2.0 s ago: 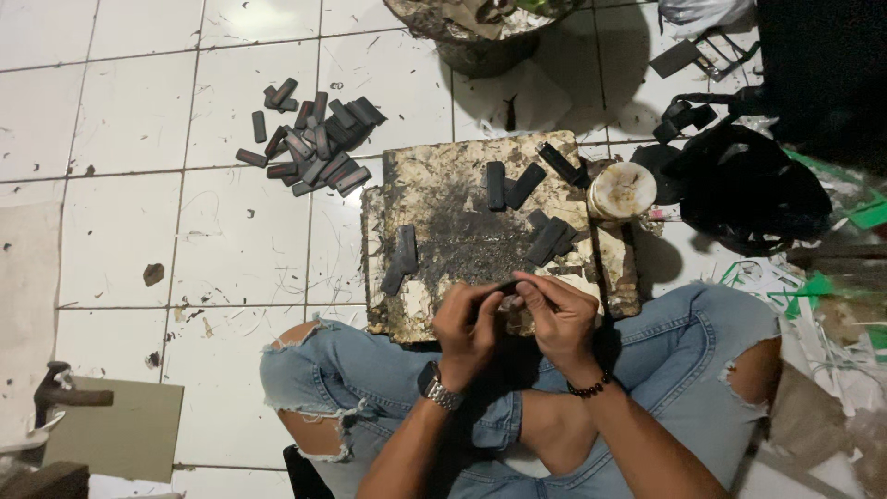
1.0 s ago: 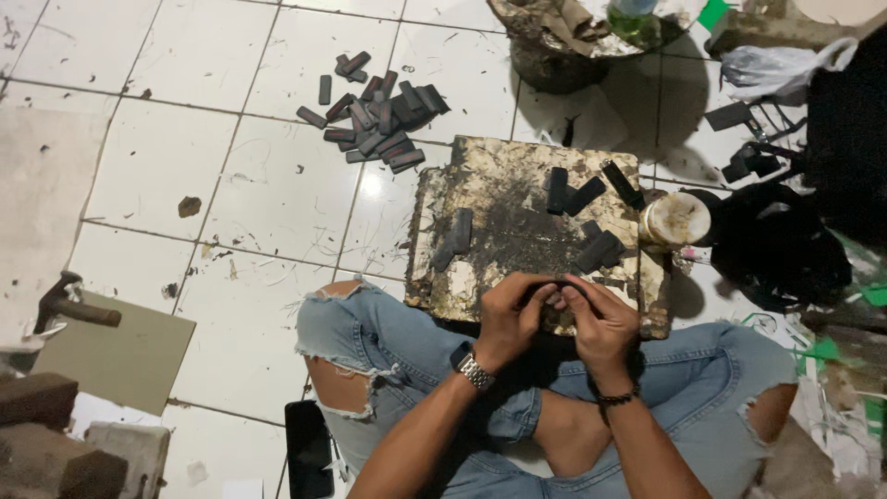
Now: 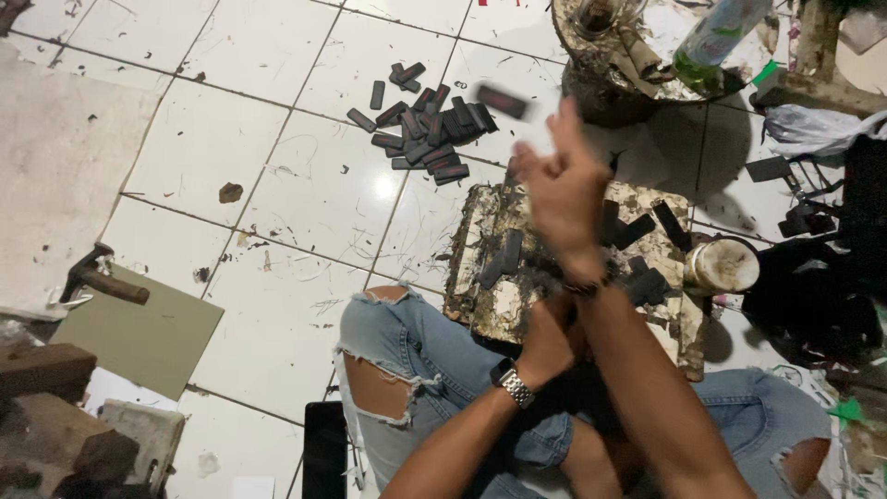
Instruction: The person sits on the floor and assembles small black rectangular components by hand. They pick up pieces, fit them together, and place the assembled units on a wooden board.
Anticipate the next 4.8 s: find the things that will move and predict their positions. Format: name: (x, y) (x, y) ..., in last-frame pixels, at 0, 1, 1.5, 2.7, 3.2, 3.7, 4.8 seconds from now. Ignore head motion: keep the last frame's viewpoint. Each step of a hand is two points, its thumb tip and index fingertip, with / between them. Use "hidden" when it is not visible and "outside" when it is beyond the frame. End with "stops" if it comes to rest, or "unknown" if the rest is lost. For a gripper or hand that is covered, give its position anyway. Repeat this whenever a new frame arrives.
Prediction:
black rectangular piece with red marking: (502, 101) (452, 92) stops
flat dark gray rectangular piece: (643, 286) (643, 286) (645, 285) (663, 312) (681, 314) (709, 328) (618, 231)
black rectangular piece with red marking: (608, 222) (608, 222) (608, 222) (608, 222) (608, 222) (608, 222) (587, 189)
left hand: (584, 314)/(579, 300) (608, 312)/(618, 302) (615, 311)/(626, 304) (622, 315)/(637, 300) (636, 347)/(663, 315) (630, 326)/(648, 305) (598, 174)/(597, 181)
right hand: (538, 145)/(567, 105) (666, 299)/(691, 280) (648, 289)/(680, 272) (673, 310)/(669, 315) (701, 306)/(672, 310) (717, 315)/(726, 324) (632, 241)/(631, 221)

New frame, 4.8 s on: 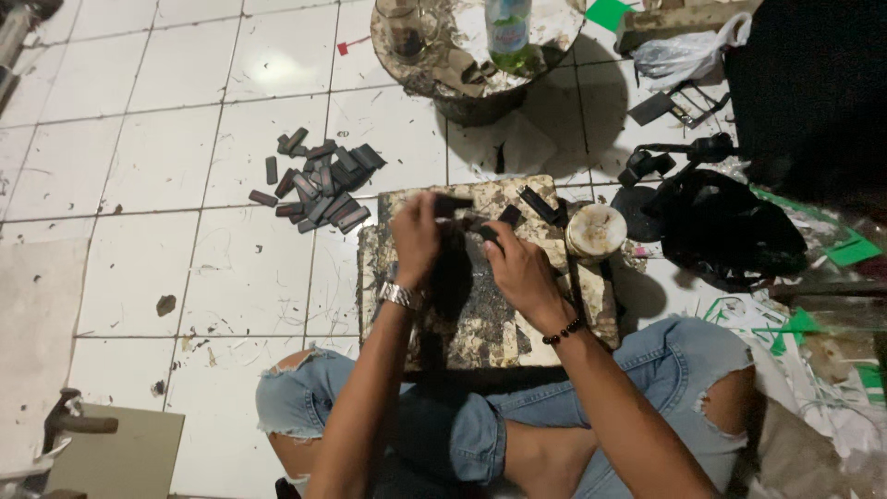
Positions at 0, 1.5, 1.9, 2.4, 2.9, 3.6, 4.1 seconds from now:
black rectangular piece with red marking: (449, 205) (482, 330) (477, 335) (500, 333) (479, 327) stops
left hand: (433, 195)/(442, 200) (441, 319)/(455, 317) (456, 330)/(456, 320) (463, 339)/(455, 325) (476, 339)/(468, 326) (477, 333)/(470, 324) (476, 331)/(470, 325)
right hand: (487, 246)/(482, 227) (499, 333)/(502, 339) (499, 337)/(500, 350) (509, 335)/(497, 309) (483, 345)/(494, 323) (485, 338)/(485, 328) (484, 340)/(482, 330)

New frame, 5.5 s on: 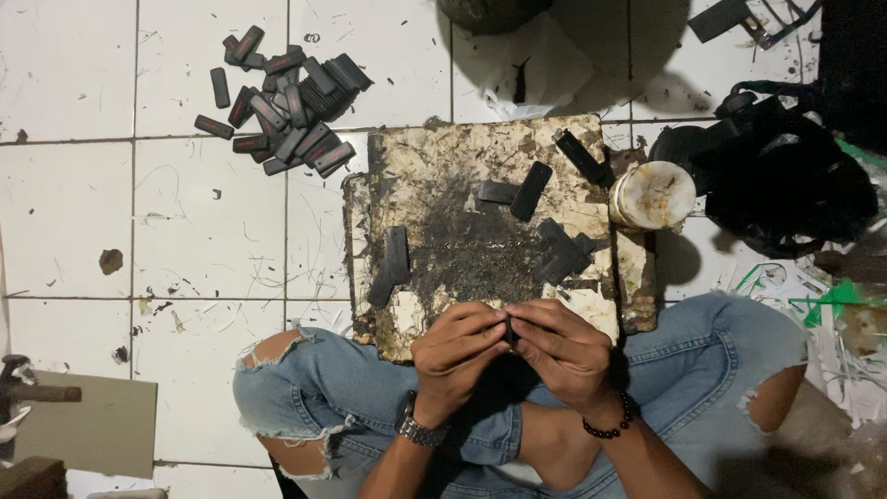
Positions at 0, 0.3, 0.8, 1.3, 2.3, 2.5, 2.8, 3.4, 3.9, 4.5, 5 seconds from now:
black rectangular piece with red marking: (509, 330) (508, 330) (506, 324) (509, 323) (507, 323) (508, 325) (508, 326) (506, 326) (506, 319) (530, 314) (519, 321)
left hand: (506, 343)/(505, 330) (506, 344)/(505, 329) (503, 339)/(501, 323) (504, 335)/(506, 322) (507, 334)/(503, 319) (508, 338)/(506, 324) (508, 340)/(504, 327) (507, 337)/(504, 324) (493, 326)/(477, 294) (509, 344)/(486, 290) (512, 347)/(493, 301)
right hand: (515, 342)/(509, 326) (515, 343)/(509, 327) (515, 340)/(511, 324) (519, 339)/(511, 321) (514, 335)/(509, 320) (516, 337)/(507, 324) (515, 340)/(507, 324) (513, 339)/(505, 320) (506, 340)/(516, 296) (548, 321)/(578, 268) (527, 330)/(546, 296)

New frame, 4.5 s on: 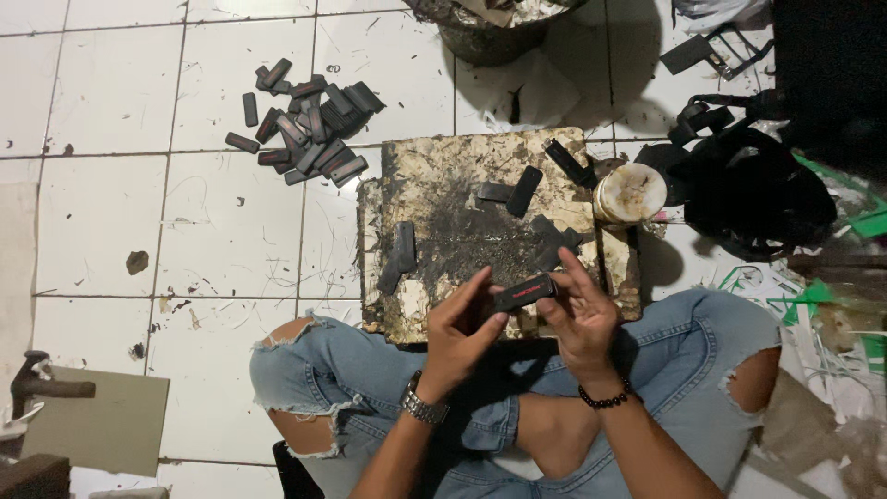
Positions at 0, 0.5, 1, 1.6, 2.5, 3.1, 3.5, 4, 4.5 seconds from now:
left hand: (505, 316)/(485, 268) (508, 316)/(490, 275) (508, 313)/(500, 290) stops
right hand: (541, 301)/(566, 255) (521, 308)/(538, 279) (513, 312)/(519, 291) (512, 312)/(515, 292) stops

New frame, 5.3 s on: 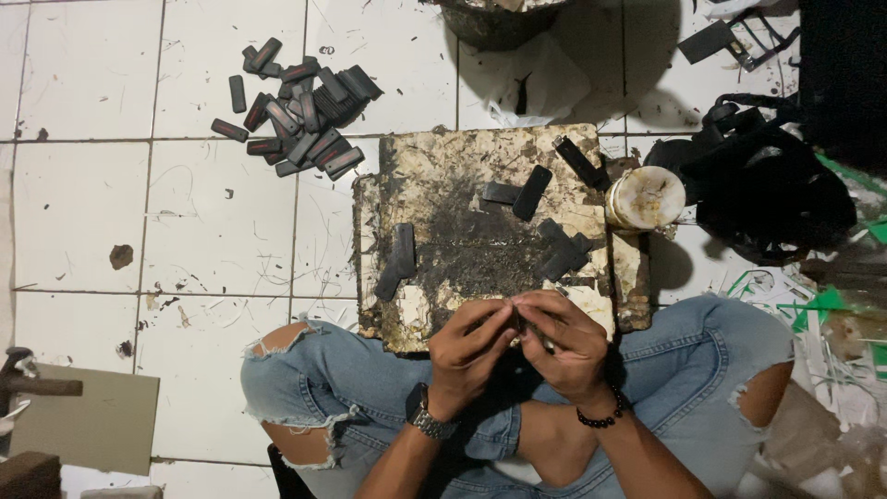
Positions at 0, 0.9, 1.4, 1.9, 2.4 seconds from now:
left hand: (513, 329)/(512, 312) (511, 324)/(509, 309) (504, 321)/(499, 299) (510, 326)/(506, 315) (514, 328)/(512, 322)

